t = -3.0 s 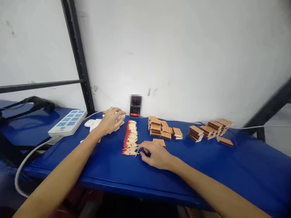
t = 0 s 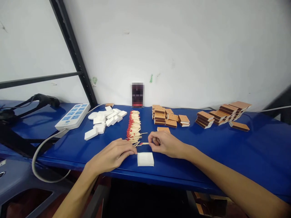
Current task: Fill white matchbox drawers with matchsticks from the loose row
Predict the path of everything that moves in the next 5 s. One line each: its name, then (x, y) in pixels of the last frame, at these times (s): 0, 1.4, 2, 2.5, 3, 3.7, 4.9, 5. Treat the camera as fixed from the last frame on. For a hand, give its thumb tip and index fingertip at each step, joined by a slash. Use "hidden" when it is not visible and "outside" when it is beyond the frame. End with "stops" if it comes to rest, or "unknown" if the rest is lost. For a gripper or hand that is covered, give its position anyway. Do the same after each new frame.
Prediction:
left hand: (132, 151)/(136, 156) (132, 146)/(133, 148) (140, 149)/(139, 152) (134, 144)/(139, 143) (130, 143)/(134, 144) (130, 144)/(131, 145) (133, 142)/(133, 145) (133, 143)/(134, 144)
right hand: (152, 145)/(153, 146) (153, 142)/(153, 143) (150, 145)/(150, 147) (148, 147)/(148, 147) (147, 148)/(147, 149) (146, 168)/(148, 155) (141, 143)/(142, 145) (140, 143)/(142, 145)

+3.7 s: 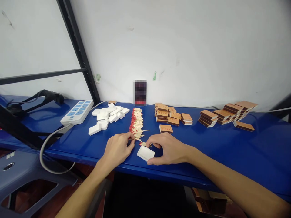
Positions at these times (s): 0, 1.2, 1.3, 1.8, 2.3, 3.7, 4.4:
a few red-tipped matchsticks: hidden hidden hidden (139, 137) (146, 137) stops
left hand: (133, 140)/(134, 141) (135, 138)/(136, 141) (135, 139)/(136, 140) (136, 139)/(137, 135) (136, 141)/(139, 140) (135, 140)/(138, 140) (136, 140)/(135, 143)
right hand: (148, 163)/(149, 150) (143, 139)/(144, 142) (142, 140)/(143, 142) (145, 139)/(145, 141) (154, 137)/(154, 138) stops

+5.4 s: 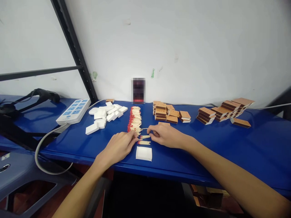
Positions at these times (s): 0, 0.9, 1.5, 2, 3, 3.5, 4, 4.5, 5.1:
white matchbox drawer: (144, 154) (144, 154) (144, 154) (144, 154) (146, 154) (146, 150) (145, 148) stops
small bunch of red-tipped matchsticks: (144, 143) (144, 143) (144, 143) (145, 141) (146, 139) (147, 137) (148, 136) (147, 137) (145, 142)
left hand: (138, 137)/(136, 140) (138, 140)/(139, 143) (134, 138)/(140, 140) (135, 139)/(141, 141) (146, 159)/(141, 149) (146, 154)/(142, 147) (146, 152)/(141, 147) stops
right hand: (153, 135)/(150, 136) (150, 134)/(148, 137) (152, 135)/(143, 137) (152, 136)/(143, 139) (147, 141)/(147, 140) (148, 140)/(146, 137) (151, 137)/(151, 138) (151, 138)/(151, 138) (150, 145)/(149, 145)

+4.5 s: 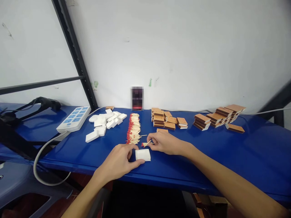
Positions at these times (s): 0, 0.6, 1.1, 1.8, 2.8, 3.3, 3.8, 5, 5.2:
small bunch of red-tipped matchsticks: (146, 144) (144, 150) (143, 156) stops
left hand: (145, 160)/(138, 156) (144, 159)/(139, 154) (145, 159)/(140, 154) (142, 159)/(146, 154) (142, 159)/(142, 146) (142, 158)/(142, 149) (142, 158)/(142, 157) (142, 157)/(146, 149) (142, 157)/(145, 149)
right hand: (150, 145)/(150, 145) (149, 152)/(148, 152) (148, 149)/(146, 150) (152, 150)/(149, 150) (148, 147)/(146, 146) (144, 153)/(141, 154) (144, 154)/(141, 155) (149, 143)/(149, 143) (150, 144)/(152, 145)

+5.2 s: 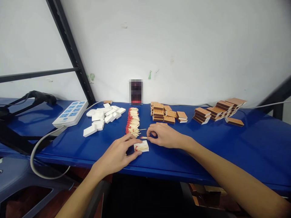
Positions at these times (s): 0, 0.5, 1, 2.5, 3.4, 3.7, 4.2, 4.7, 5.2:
a few red-tipped matchsticks: (144, 138) (144, 138) (145, 139) (142, 145) (141, 146) stops
left hand: (141, 151)/(144, 143) (141, 150)/(144, 139) (140, 151)/(143, 143) (140, 150)/(136, 143) (141, 151)/(141, 144) (141, 151)/(142, 149) (140, 151)/(136, 147) (140, 152)/(140, 144) (140, 151)/(141, 145)
right hand: (149, 138)/(151, 139) (149, 139)/(150, 140) (152, 141)/(151, 141) (146, 144)/(149, 145) (147, 142)/(148, 144) (143, 139)/(145, 142) (144, 137)/(146, 139) (145, 144)/(148, 145) (146, 141)/(148, 143)

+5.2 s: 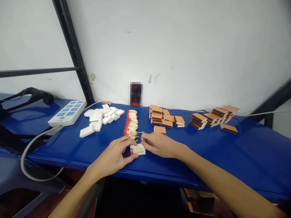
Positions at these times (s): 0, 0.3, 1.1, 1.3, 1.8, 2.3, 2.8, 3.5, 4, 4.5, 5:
left hand: (138, 153)/(139, 148) (138, 153)/(139, 145) (137, 153)/(139, 144) (137, 153)/(139, 145) (136, 152)/(138, 143) (137, 157)/(138, 144) (137, 156)/(138, 146) (122, 138)/(125, 139) (122, 143)/(125, 146) (123, 143)/(125, 144) (123, 145)/(127, 143)
right hand: (144, 143)/(146, 146) (145, 138)/(144, 142) (147, 141)/(145, 145) (151, 143)/(148, 148) (150, 143)/(148, 149) (147, 143)/(145, 147) (140, 141)/(138, 143) (143, 141)/(145, 145) (145, 139)/(146, 143) (145, 139)/(146, 143) (143, 143)/(144, 146)

